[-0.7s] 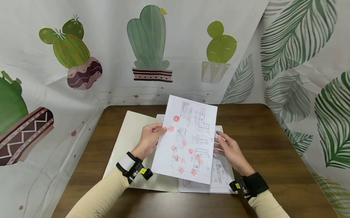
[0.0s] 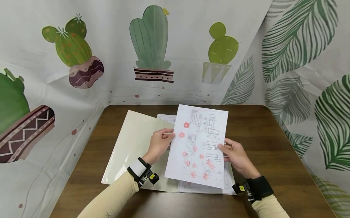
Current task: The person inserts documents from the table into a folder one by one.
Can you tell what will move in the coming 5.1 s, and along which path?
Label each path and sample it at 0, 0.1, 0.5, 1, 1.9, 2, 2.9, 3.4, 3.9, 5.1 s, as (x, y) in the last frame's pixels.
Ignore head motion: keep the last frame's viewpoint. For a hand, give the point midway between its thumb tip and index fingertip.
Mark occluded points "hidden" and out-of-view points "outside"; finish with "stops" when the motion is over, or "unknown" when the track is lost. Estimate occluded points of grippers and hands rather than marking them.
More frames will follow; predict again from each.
drawing sheet with many red stamps: (198, 145) (202, 145) (214, 147) (212, 152) (205, 157) stops
left hand: (172, 133) (172, 132) (173, 141) (166, 157) unknown
right hand: (215, 142) (219, 142) (231, 143) (227, 144) (219, 148) (219, 148) (220, 147) (221, 150) (220, 136) (184, 118)

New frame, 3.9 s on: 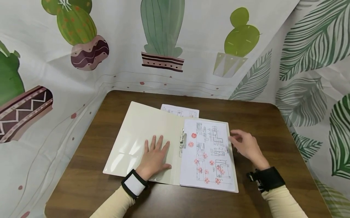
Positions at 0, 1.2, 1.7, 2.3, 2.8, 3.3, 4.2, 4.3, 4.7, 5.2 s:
drawing sheet with small red mark: (180, 111) (180, 111) (180, 111) (176, 109) (180, 111) (183, 109) (219, 87) (225, 88) (235, 101) (228, 129)
right hand: (227, 134) (189, 111) (188, 113) (188, 111) (194, 109) (196, 105) (244, 70) (251, 68) (265, 80) (249, 104)

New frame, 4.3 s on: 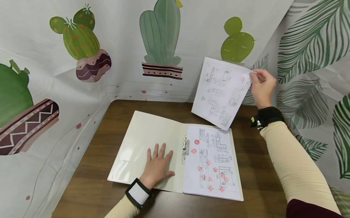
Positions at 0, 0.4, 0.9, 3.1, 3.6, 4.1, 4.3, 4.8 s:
drawing sheet with small red mark: (221, 93) (233, 105) (229, 133) (211, 159) stops
right hand: (247, 73) (263, 84) (249, 108) (226, 129) (228, 131) (215, 139) (211, 149) (210, 155)

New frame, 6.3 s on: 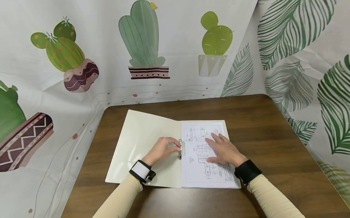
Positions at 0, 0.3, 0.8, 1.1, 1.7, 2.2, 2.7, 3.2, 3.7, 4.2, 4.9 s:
cream folder with metal clip: (176, 153) (176, 153) (176, 153) (176, 153) (176, 153) (176, 153) (176, 153) (176, 152) (182, 152) (206, 148) (206, 154)
left hand: (178, 148) (176, 148) (178, 147) (178, 147) (177, 148) (161, 136) unknown

